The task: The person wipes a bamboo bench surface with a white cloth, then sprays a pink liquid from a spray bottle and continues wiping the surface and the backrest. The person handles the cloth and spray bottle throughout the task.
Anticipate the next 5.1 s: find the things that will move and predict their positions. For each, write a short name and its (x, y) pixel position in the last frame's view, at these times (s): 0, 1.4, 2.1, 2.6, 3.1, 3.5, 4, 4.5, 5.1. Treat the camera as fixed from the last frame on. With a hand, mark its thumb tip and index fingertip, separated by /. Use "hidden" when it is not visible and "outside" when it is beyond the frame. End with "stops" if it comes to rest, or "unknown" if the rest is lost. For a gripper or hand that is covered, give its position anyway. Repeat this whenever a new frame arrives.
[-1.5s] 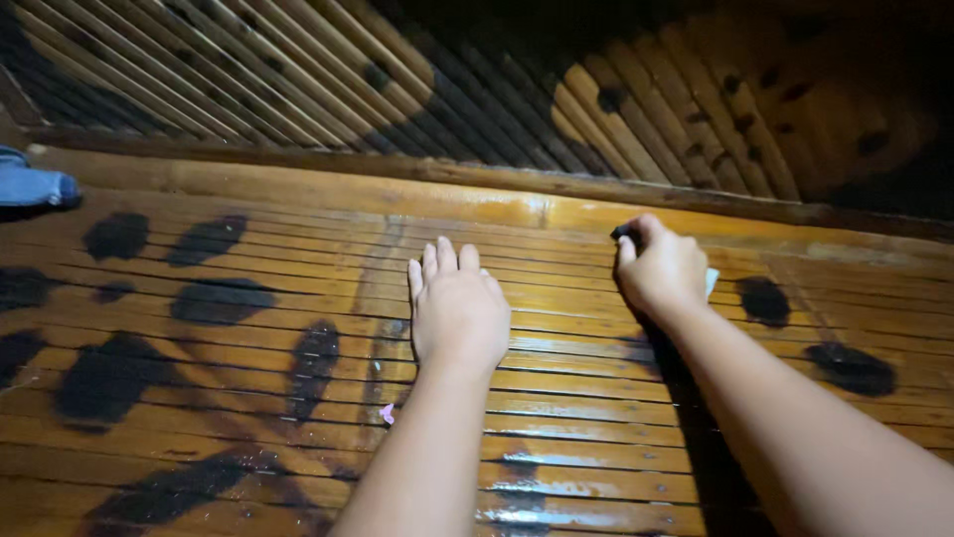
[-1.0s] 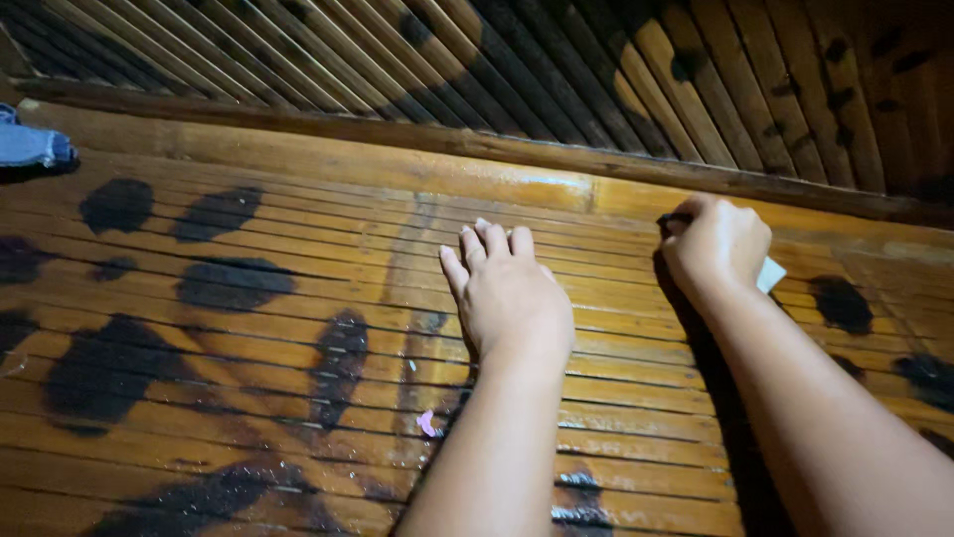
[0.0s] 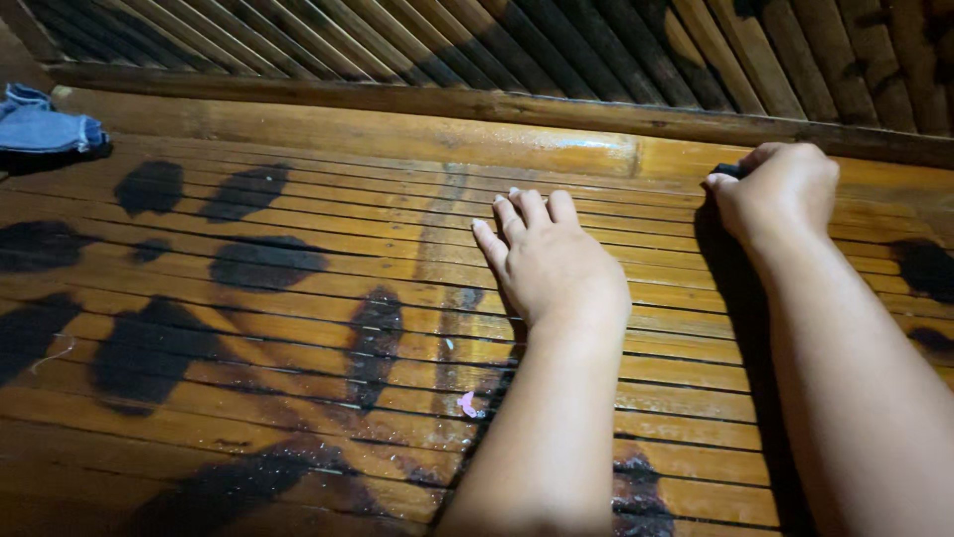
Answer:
white cloth with black end: (733, 182) (697, 183) (696, 188) (701, 183) (693, 179) (643, 183) (714, 183) (683, 216) (675, 229)
left hand: (582, 244)/(548, 185) (587, 241)/(547, 190) (590, 242)/(550, 194) (589, 238)/(550, 189) (593, 238)/(550, 189) (590, 241)/(546, 189) (589, 238)/(547, 188) (586, 209)/(545, 185) (646, 163)/(637, 159)
right hand: (708, 180)/(742, 177) (684, 181)/(707, 172) (687, 190)/(708, 172) (696, 184)/(716, 171) (681, 182)/(703, 170) (627, 189)/(643, 168) (702, 186)/(727, 178) (706, 138)/(687, 151) (771, 132)/(735, 140)

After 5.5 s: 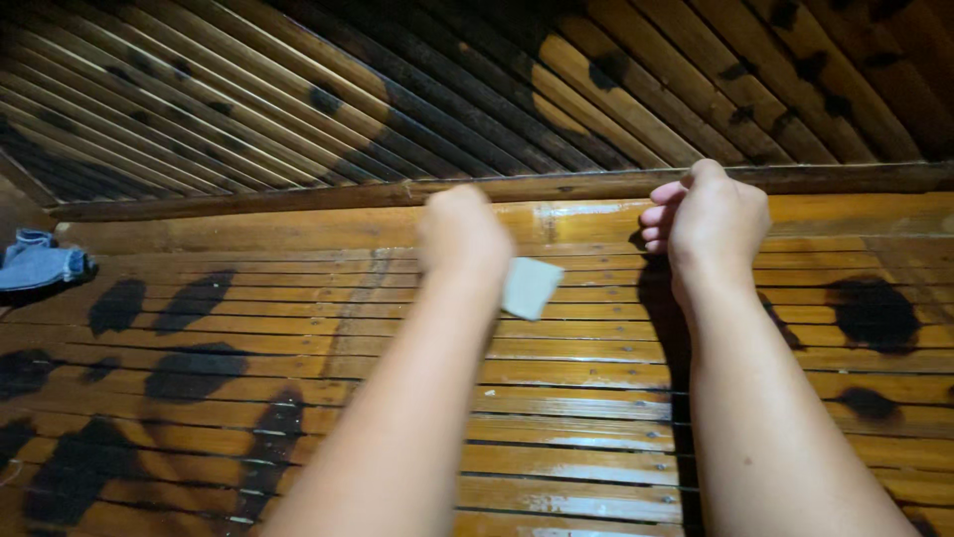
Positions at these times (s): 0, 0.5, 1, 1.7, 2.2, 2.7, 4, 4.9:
white cloth with black end: (523, 283) (549, 296) (546, 306) (525, 296) (440, 296) (452, 310) (609, 243) (716, 358)
left hand: (479, 208)/(483, 213) (503, 221)/(509, 219) (514, 222)/(521, 218) (506, 228)/(508, 231) (431, 233)/(426, 227) (434, 222)/(429, 230) (460, 373)/(402, 329) (442, 381)/(390, 332)
right hand: (699, 170)/(659, 196) (681, 170)/(647, 206) (667, 171)/(635, 213) (669, 170)/(637, 209) (667, 166)/(633, 212) (666, 169)/(632, 212) (603, 234)/(672, 194) (707, 425)/(708, 386)

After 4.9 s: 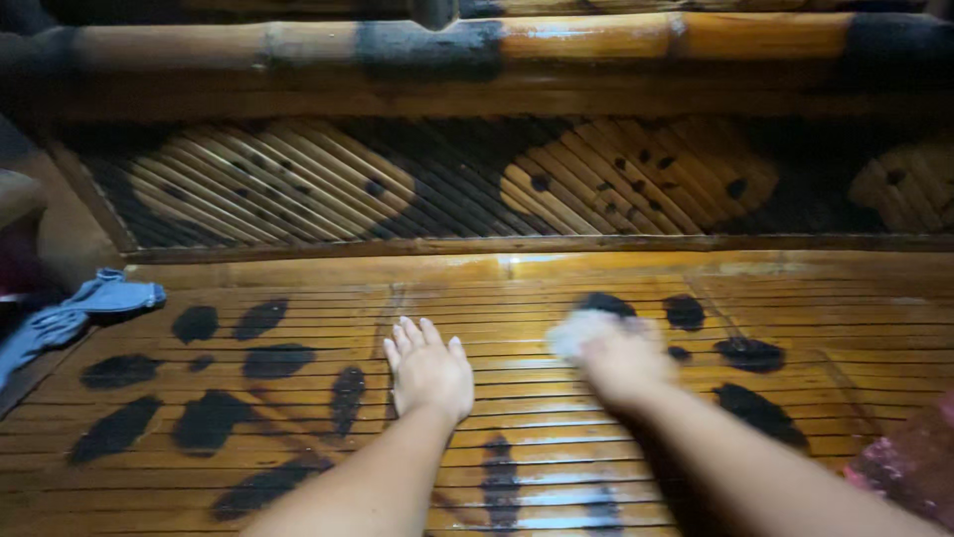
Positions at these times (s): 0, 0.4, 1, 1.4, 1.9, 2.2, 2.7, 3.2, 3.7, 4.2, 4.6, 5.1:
white cloth with black end: (590, 327) (515, 340) (533, 352) (510, 346) (454, 379) (607, 419) (452, 422) (553, 498) (779, 432) (525, 423) (728, 441) (604, 506)
left hand: (454, 340)/(418, 319) (454, 345)/(420, 323) (482, 334)/(464, 297) (531, 366)/(526, 340) (498, 388)/(465, 357) (641, 446)/(630, 406) (499, 443)/(451, 418) outside/(470, 473) outside/(445, 488) outside/(440, 489) outside/(446, 494) outside/(437, 495)
right hand: (588, 357)/(589, 346) (500, 365)/(505, 344) (637, 400)/(679, 370) (635, 396)/(672, 365) (637, 394)/(672, 363) (650, 388)/(677, 358) (659, 385)/(679, 362) (581, 448)/(602, 422) (688, 419)/(702, 397) (513, 475)/(511, 414) (665, 460)/(700, 415) outside/(596, 480)

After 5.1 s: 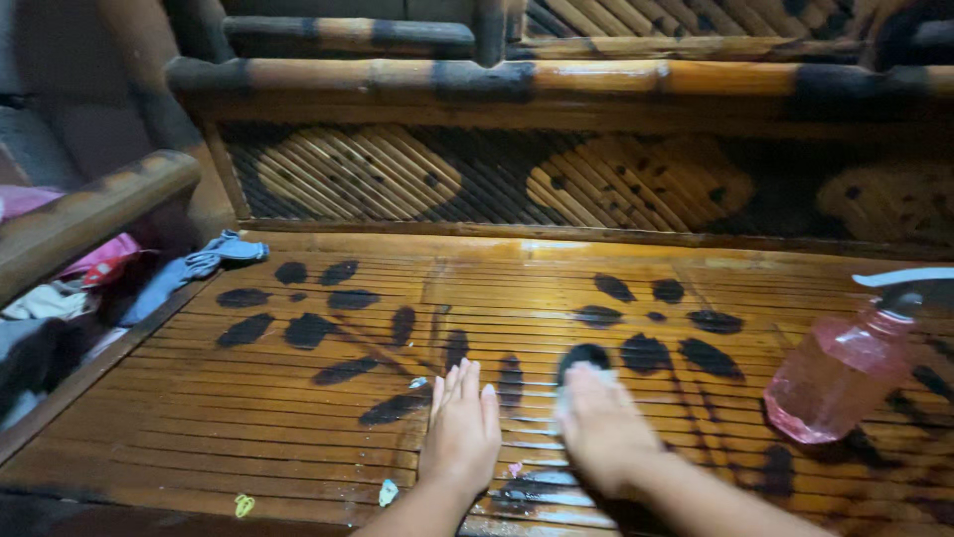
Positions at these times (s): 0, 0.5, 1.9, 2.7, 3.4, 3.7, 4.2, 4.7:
white cloth with black end: (580, 382) (590, 430) (532, 457) (563, 436) (658, 452) (781, 463) (681, 470) (654, 431)
left hand: (488, 386)/(471, 361) (430, 369)/(418, 350) (390, 383)/(379, 371) (387, 383)/(382, 375) (573, 450)/(549, 380) (572, 461)/(552, 398) stops
right hand: (560, 413)/(577, 372) (552, 485)/(574, 425) (548, 535)/(524, 445) (556, 474)/(567, 428) (616, 478)/(656, 440) (703, 456)/(771, 465) (632, 492)/(684, 452) (622, 467)/(650, 414)

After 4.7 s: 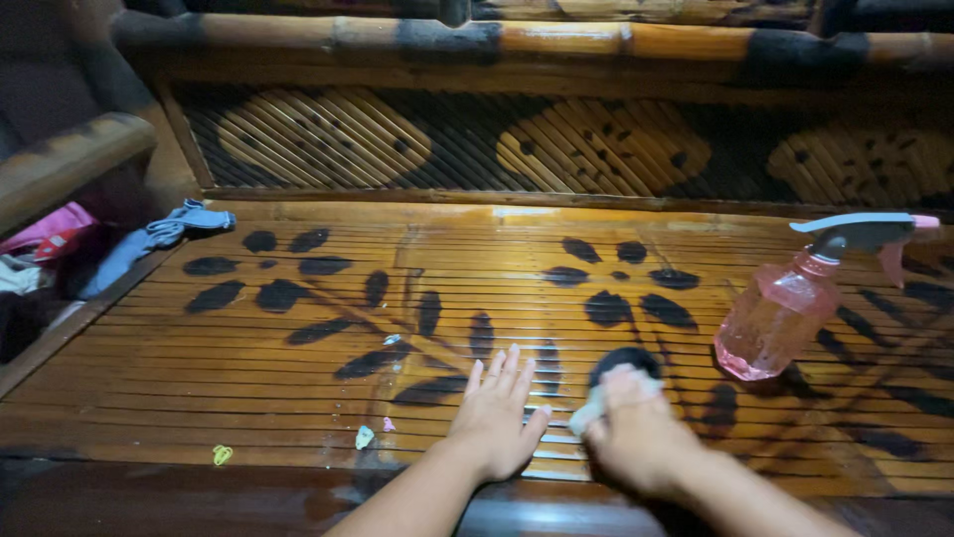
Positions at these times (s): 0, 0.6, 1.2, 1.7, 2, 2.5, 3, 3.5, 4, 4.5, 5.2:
white cloth with black end: (616, 386) (568, 374) (441, 387) (375, 363) (485, 350) (327, 351) (431, 389) (416, 380) (463, 344) (455, 336) (353, 314)
left hand: (545, 411)/(526, 359) (537, 412)/(525, 362) (490, 416)/(476, 373) (407, 359)/(383, 335) (526, 375)/(521, 338) (379, 348)/(349, 324) (461, 430)/(469, 391) (476, 402)/(447, 369) (497, 365)/(496, 338) (492, 364)/(486, 350) (395, 302)/(374, 290)
right hand: (586, 419)/(612, 372) (564, 416)/(565, 407) (589, 377)/(594, 348) (581, 379)/(594, 352) (581, 376)/(588, 351) (586, 377)/(599, 351) (586, 377)/(589, 354) (584, 378)/(591, 352) (589, 377)/(588, 356) (581, 379)/(585, 358) (577, 378)/(584, 350)

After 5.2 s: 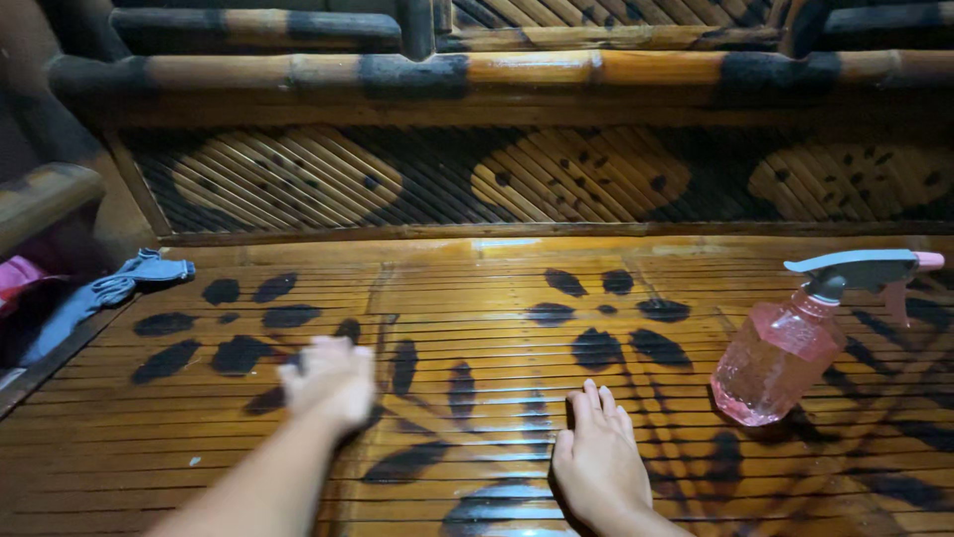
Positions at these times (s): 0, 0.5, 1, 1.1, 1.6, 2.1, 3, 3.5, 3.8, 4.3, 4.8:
white cloth with black end: (313, 367) (339, 364) (473, 369) (512, 375) (278, 397) (462, 417) (414, 451) (306, 512) (325, 510) (409, 509) (404, 522)
left hand: (360, 351)/(338, 335) (372, 369)/(375, 345) (523, 389)/(510, 352) (562, 396)/(554, 363) (340, 384)/(323, 353) (508, 450)/(509, 405) (469, 500)/(467, 439) (312, 516)/(327, 455) (352, 522)/(357, 445) (429, 486)/(432, 451) (442, 484)/(435, 471)

